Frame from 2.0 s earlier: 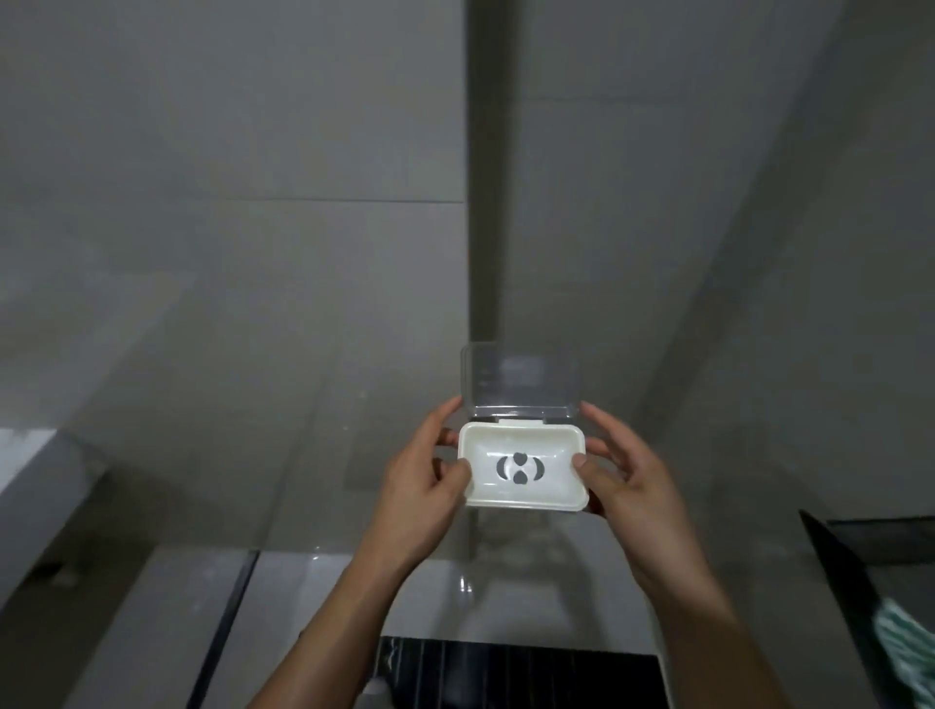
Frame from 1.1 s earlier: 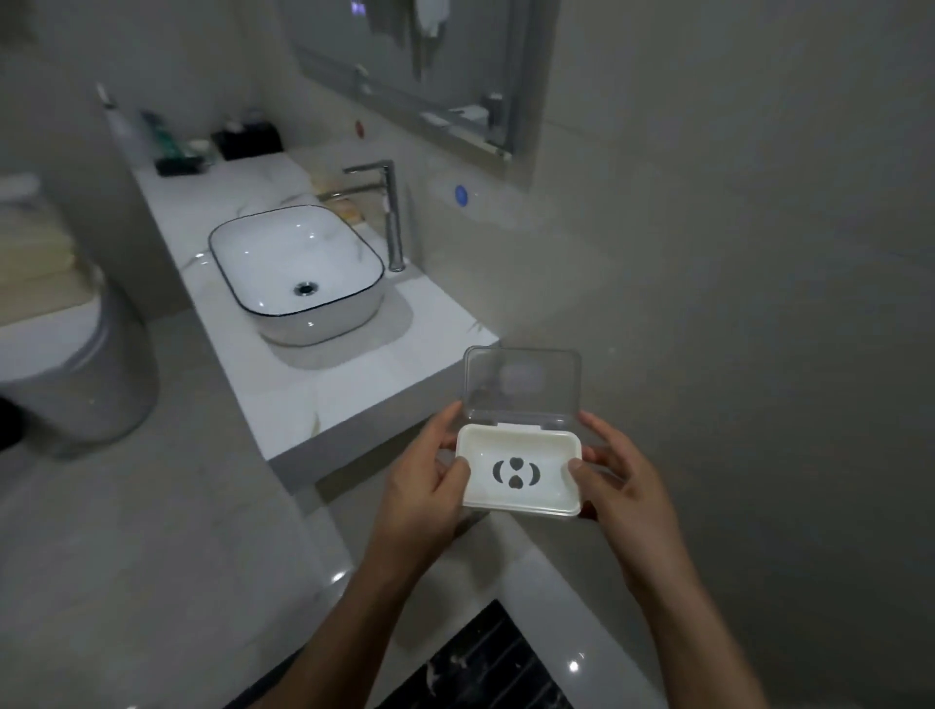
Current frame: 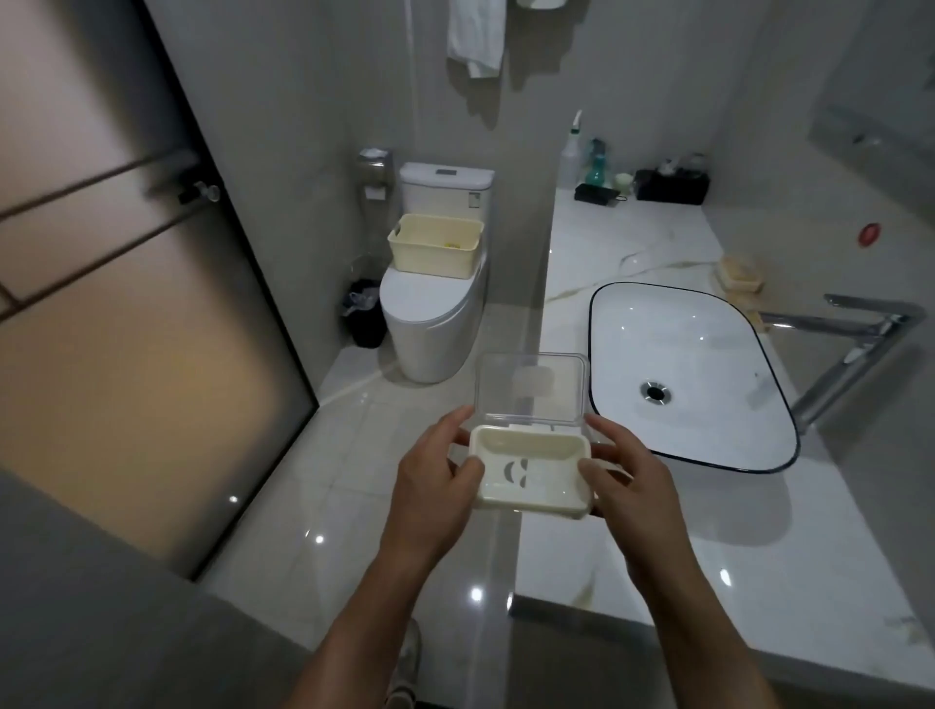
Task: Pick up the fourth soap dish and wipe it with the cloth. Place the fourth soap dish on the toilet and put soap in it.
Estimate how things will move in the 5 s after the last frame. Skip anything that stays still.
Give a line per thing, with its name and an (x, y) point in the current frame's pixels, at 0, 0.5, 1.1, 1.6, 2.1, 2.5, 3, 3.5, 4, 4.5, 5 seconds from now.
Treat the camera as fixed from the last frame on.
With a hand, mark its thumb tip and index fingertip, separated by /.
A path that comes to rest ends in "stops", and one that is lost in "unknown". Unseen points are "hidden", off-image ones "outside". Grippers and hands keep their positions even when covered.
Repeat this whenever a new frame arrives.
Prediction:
cream soap dish with clear lid: (530, 466) (448, 312) (411, 231) (418, 190) (414, 187) (415, 229) (426, 264) (428, 271) (427, 252) stops
left hand: (471, 455)/(469, 402) (417, 317)/(429, 287) (385, 241)/(390, 220) (397, 201)/(400, 185) (402, 198)/(407, 188) (403, 239)/(407, 229) (414, 271)/(416, 265) (415, 277)/(417, 275) (413, 261)/(412, 258) (440, 235)/(441, 235) (450, 256)/(453, 259)
right hand: (585, 460)/(586, 414) (493, 325)/(498, 293) (444, 238)/(445, 220) (443, 198)/(444, 182) (434, 199)/(439, 187) (431, 242)/(440, 238) (440, 277)/(443, 274) (442, 282)/(442, 278) (452, 264)/(454, 263) (463, 237)/(460, 235) (461, 257)/(460, 259)

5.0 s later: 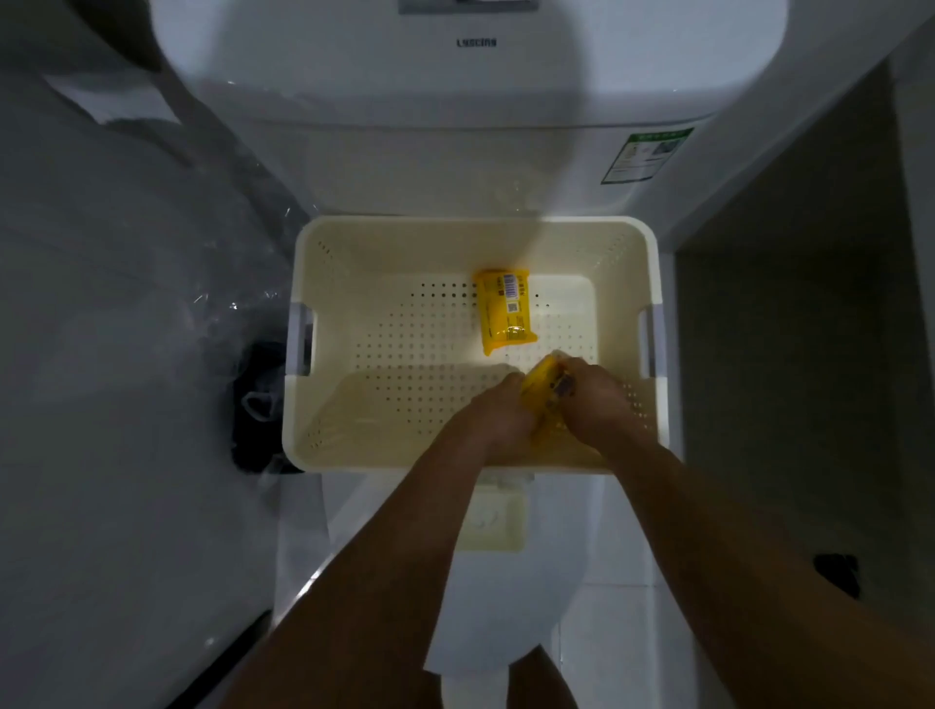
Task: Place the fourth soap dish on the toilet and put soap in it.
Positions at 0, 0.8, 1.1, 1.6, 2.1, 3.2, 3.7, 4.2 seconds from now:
yellow wrapped soap bar: (545, 389) (499, 356) (485, 405) (467, 496) (475, 566) (479, 527) (481, 522) (485, 528)
left hand: (534, 413)/(532, 386) (470, 367)/(468, 334) (440, 368)/(444, 397) (426, 489)/(426, 489) (438, 571)/(424, 508) (437, 515)/(439, 502) (440, 505)/(435, 497) (448, 517)/(444, 506)
right hand: (565, 386)/(551, 366) (526, 368)/(528, 346) (523, 384)/(541, 412) (488, 499)/(500, 475) (482, 554)/(477, 519) (504, 544)/(514, 517) (519, 530)/(517, 508) (515, 540)/(510, 505)

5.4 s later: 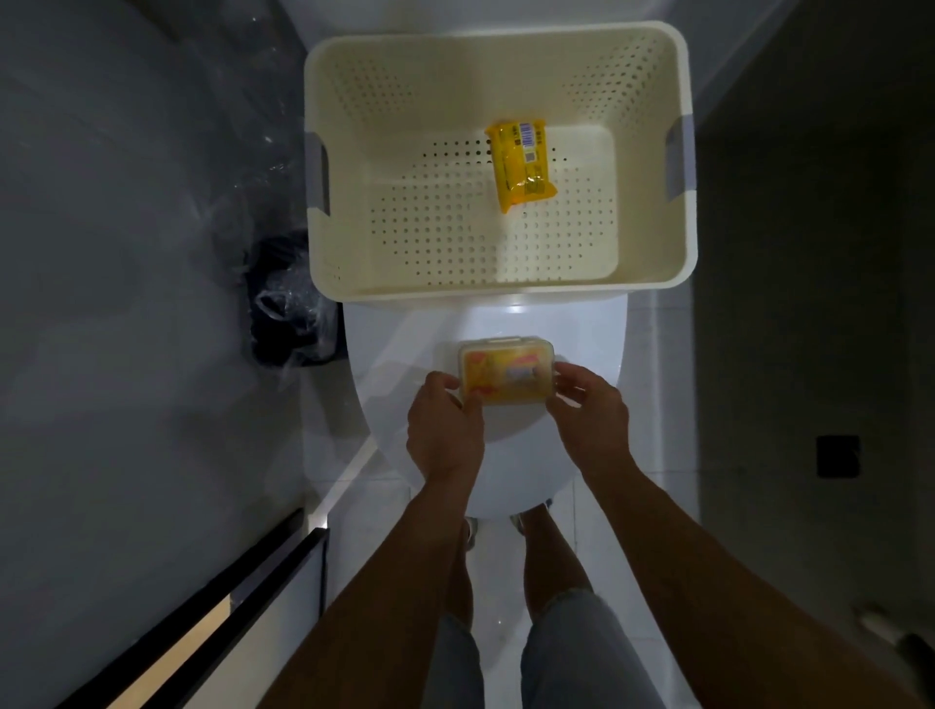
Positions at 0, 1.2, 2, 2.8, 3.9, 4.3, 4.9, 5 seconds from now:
cream soap dish with clear lid: (507, 371) (767, 234) hidden hidden outside outside outside outside
yellow wrapped soap bar: (507, 371) (703, 231) hidden outside outside outside outside outside
left hand: (476, 385)/(454, 379) (667, 225)/(607, 135) unknown
right hand: (540, 390)/(552, 364) (924, 373)/outside unknown

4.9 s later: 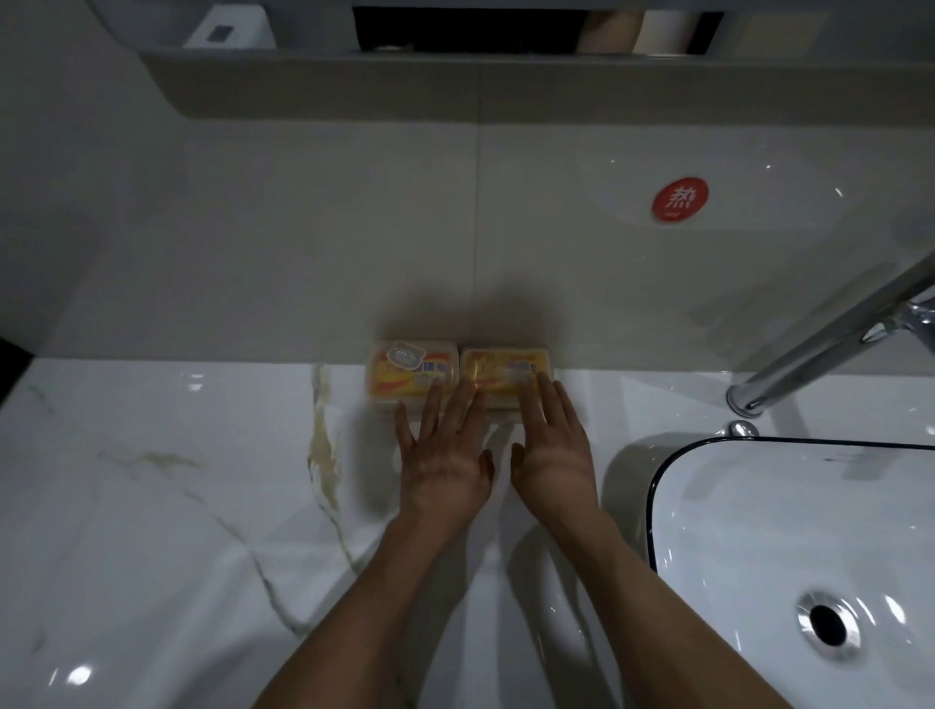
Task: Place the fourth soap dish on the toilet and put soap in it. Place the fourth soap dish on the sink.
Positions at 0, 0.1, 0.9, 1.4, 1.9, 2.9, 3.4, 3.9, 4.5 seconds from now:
left hand: (480, 463)/(474, 401) (478, 460)/(475, 396) (434, 436)/(427, 375) (441, 457)/(425, 398) (531, 636)/(508, 526) unknown
right hand: (519, 437)/(527, 376) (515, 438)/(526, 373) (506, 447)/(499, 383) (498, 464)/(516, 409) (629, 644)/(673, 554) unknown

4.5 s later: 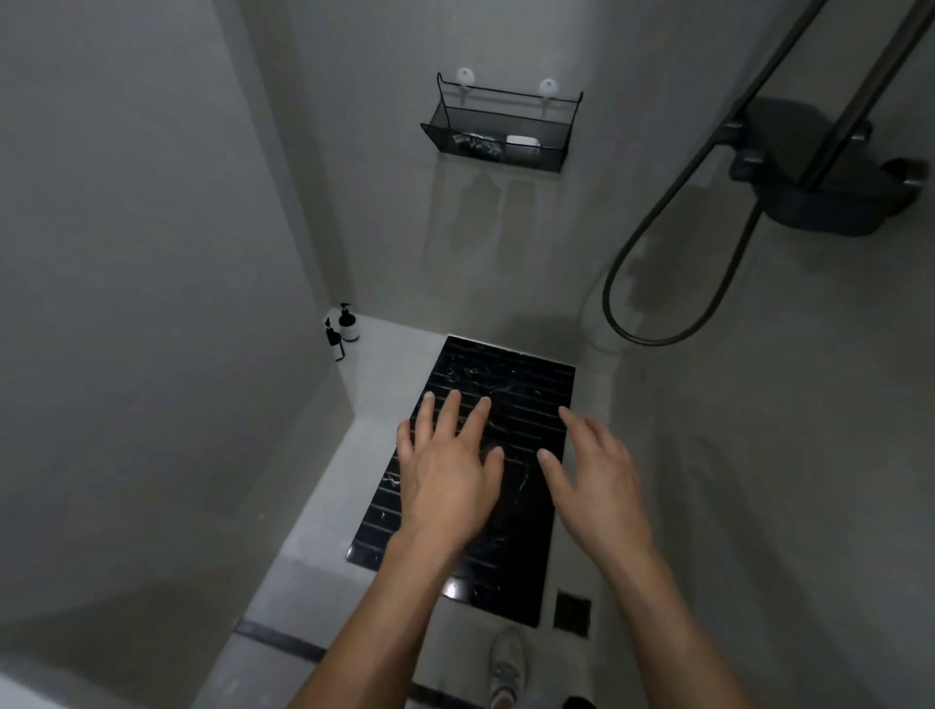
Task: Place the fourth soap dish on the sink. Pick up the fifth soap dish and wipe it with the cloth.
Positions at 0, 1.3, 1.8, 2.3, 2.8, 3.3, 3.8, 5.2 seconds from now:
white soap dish with labeled lid: (523, 146) (523, 146) (523, 146) (523, 140) (526, 125) (520, 113) (528, 129) (518, 108)
green and white striped cloth: (476, 145) (476, 145) (476, 145) (476, 145) (476, 145) (476, 145) (487, 145) (498, 91)
left hand: (498, 438)/(481, 386) (478, 156)/(477, 135) (495, 123)/(493, 107) (515, 135)/(513, 124) (516, 124)/(519, 102) (511, 102)/(525, 88) (478, 141)/(486, 141) (509, 75)/(518, 74)
right hand: (546, 448)/(567, 405) (498, 167)/(517, 156) (522, 129)/(534, 118) (532, 144)/(535, 133) (525, 138)/(529, 123) (521, 123)/(525, 115) (533, 133)/(539, 123) (522, 105)/(528, 100)

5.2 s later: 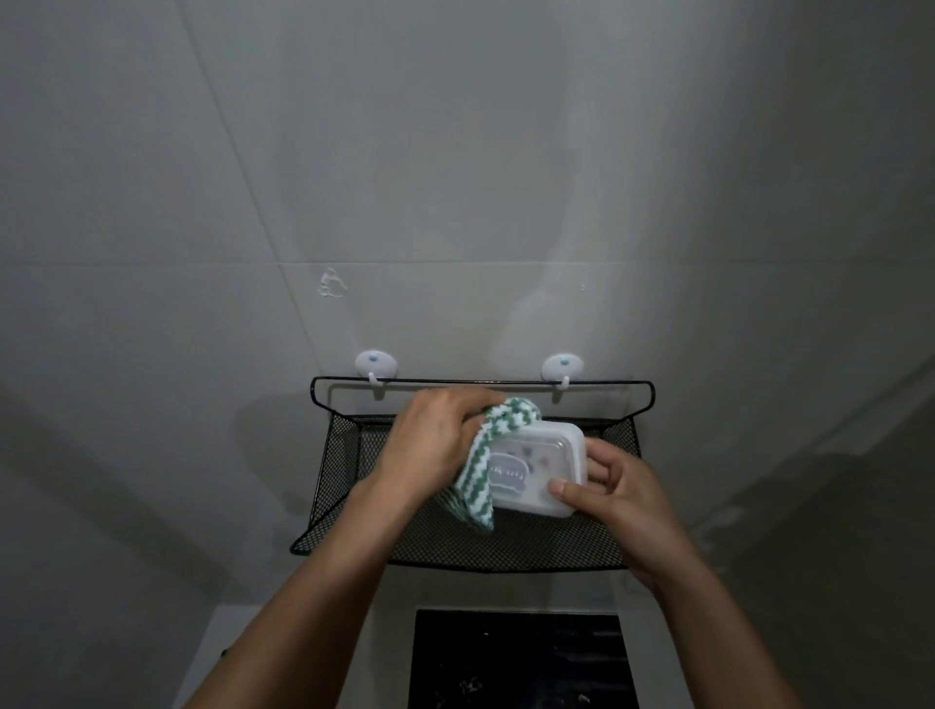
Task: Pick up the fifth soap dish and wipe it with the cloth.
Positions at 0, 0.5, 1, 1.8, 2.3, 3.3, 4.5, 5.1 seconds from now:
white soap dish with labeled lid: (532, 468) (531, 462) (541, 454) (539, 429) (541, 411) (541, 413) (518, 425) (516, 414)
green and white striped cloth: (481, 460) (499, 445) (469, 455) (468, 449) (487, 441) (496, 435) (459, 440) (452, 442)
left hand: (494, 406)/(513, 393) (522, 406)/(535, 396) (471, 405)/(491, 377) (475, 374)/(491, 352) (468, 404)/(463, 385) (483, 433)/(482, 414) (451, 407)/(449, 390) (446, 426)/(439, 402)
right hand: (551, 488)/(550, 442) (551, 474)/(542, 437) (576, 458)/(556, 446) (577, 439)/(556, 432) (553, 437)/(557, 392) (555, 429)/(553, 416) (554, 443)/(547, 404) (546, 443)/(541, 429)

